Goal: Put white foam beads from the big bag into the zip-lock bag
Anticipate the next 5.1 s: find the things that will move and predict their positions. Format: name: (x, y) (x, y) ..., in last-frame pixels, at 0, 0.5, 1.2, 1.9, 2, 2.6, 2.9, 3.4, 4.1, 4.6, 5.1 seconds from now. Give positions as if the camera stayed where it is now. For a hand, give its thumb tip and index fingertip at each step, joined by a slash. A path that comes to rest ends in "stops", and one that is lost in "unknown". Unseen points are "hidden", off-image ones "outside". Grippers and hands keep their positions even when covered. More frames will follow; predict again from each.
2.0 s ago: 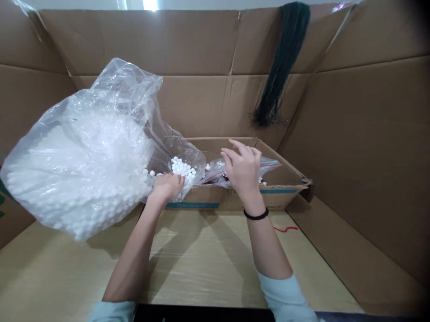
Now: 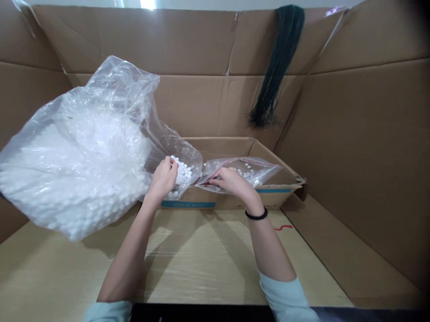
white foam bead: hidden (170, 162) (182, 165) (198, 169) (196, 169) (193, 170) (192, 170) hidden hidden hidden hidden
left hand: (174, 164)/(176, 167) (174, 160)/(171, 160) (197, 162)/(192, 173) (197, 160)/(198, 178) (196, 159)/(196, 178) (192, 159)/(192, 182) (189, 160)/(191, 182) (188, 160)/(191, 181) (189, 169)/(189, 173) (185, 168)/(189, 163) (189, 153)/(186, 176)
right hand: (209, 181)/(203, 183) (214, 173)/(207, 177) (214, 175)/(209, 177) (213, 164)/(211, 160) (209, 164)/(206, 159) (201, 170)/(195, 167) (199, 171)/(191, 168) (196, 172)/(188, 169) (216, 159)/(210, 159) (211, 162)/(203, 161) (198, 165)/(196, 162)

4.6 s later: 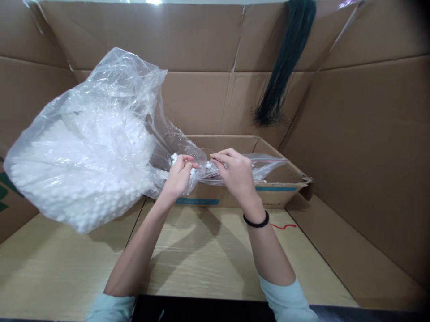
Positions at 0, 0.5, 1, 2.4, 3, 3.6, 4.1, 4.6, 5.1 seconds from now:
white foam bead: hidden (193, 165) (190, 165) (187, 163) (191, 165) (196, 167) (202, 162) (212, 157) hidden
left hand: (190, 165)/(193, 160) (194, 150)/(191, 173) (188, 150)/(189, 171) (184, 150)/(188, 170) (184, 148)/(185, 170) (199, 152)/(187, 175) (186, 165)/(186, 164) (186, 173)/(189, 165) (187, 171)/(192, 166)
right hand: (216, 159)/(208, 158) (204, 161)/(201, 159) (195, 163)/(192, 163) (190, 169)/(185, 160) (189, 169)/(182, 162) (198, 170)/(192, 161) (202, 165)/(194, 160) (214, 156)/(205, 154) (216, 160)/(213, 156)

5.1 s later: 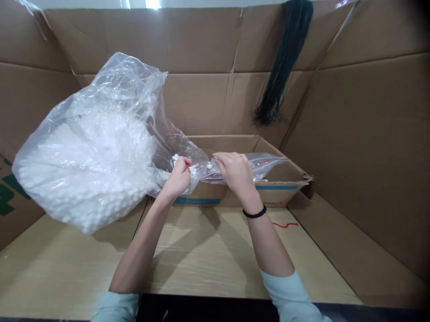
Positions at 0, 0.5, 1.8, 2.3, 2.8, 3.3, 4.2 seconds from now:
white foam bead: hidden (194, 162) (202, 162) (205, 163) (210, 164) (211, 165) (214, 167)
left hand: (189, 172)/(194, 166) (200, 161)/(193, 159) (206, 163)/(199, 157) (209, 165)/(205, 160) (211, 167)/(211, 161) (211, 166)/(213, 159) (216, 170)/(218, 160)
right hand: (217, 160)/(214, 156) (234, 167)/(229, 173) unknown

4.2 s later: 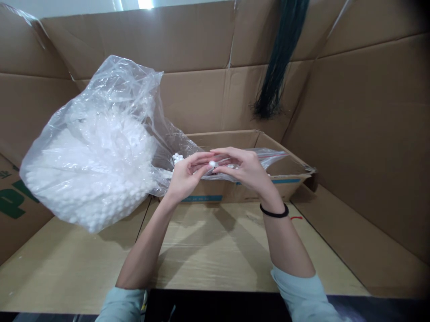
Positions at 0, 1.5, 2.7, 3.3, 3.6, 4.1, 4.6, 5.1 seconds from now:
clear zip-lock bag with red seal: (259, 161) (259, 161) hidden (245, 163) (247, 164) (246, 162) (250, 161) (247, 163)
left hand: (215, 166)/(217, 156) (207, 166)/(198, 144) (182, 175)/(185, 173) (188, 173)/(184, 181) (188, 173)/(184, 177) unknown
right hand: (213, 169)/(209, 152) (212, 159)/(206, 157) unknown

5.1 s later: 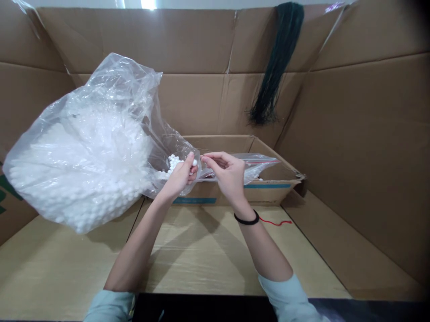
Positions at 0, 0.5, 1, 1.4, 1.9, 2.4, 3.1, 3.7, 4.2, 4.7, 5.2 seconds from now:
white foam bead: hidden hidden hidden hidden hidden hidden hidden (188, 161) (194, 162) (200, 162) (198, 162)
left hand: (196, 151)/(191, 172) (198, 152)/(194, 171) (195, 151)/(192, 170) (194, 150)/(190, 171) (195, 150)/(190, 171) (185, 164)/(186, 166) (191, 157)/(188, 162) (194, 159)/(190, 161) (198, 162)/(199, 160) (204, 165)/(204, 159) (202, 163)/(204, 160)
right hand: (204, 158)/(202, 157) (201, 160)/(196, 159) (195, 163)/(192, 156) (192, 164)/(190, 157) (194, 164)/(189, 159) (224, 150)/(223, 149) (211, 174)/(201, 177) (210, 172)/(205, 171) (218, 172)/(211, 171) (210, 159)/(203, 154) (206, 164)/(198, 160)

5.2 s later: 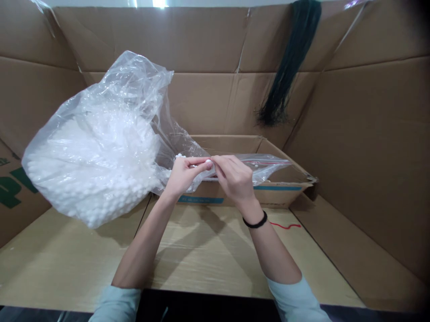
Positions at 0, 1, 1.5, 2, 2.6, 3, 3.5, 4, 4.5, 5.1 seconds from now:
white foam bead: (208, 162) (208, 159) (208, 157) (209, 155) (250, 145) hidden hidden hidden hidden hidden
left hand: (213, 163)/(214, 160) (213, 160)/(214, 156) (213, 158)/(216, 155) (212, 156)/(216, 156) (198, 162)/(203, 156) unknown
right hand: (216, 164)/(208, 160) (222, 158)/(216, 147) (214, 160)/(208, 155) (214, 159)/(208, 156) (254, 147)/(247, 143) (251, 148)/(252, 146) (216, 158)/(213, 156) (211, 163)/(205, 162) (209, 167)/(200, 165) (203, 169)/(194, 162)

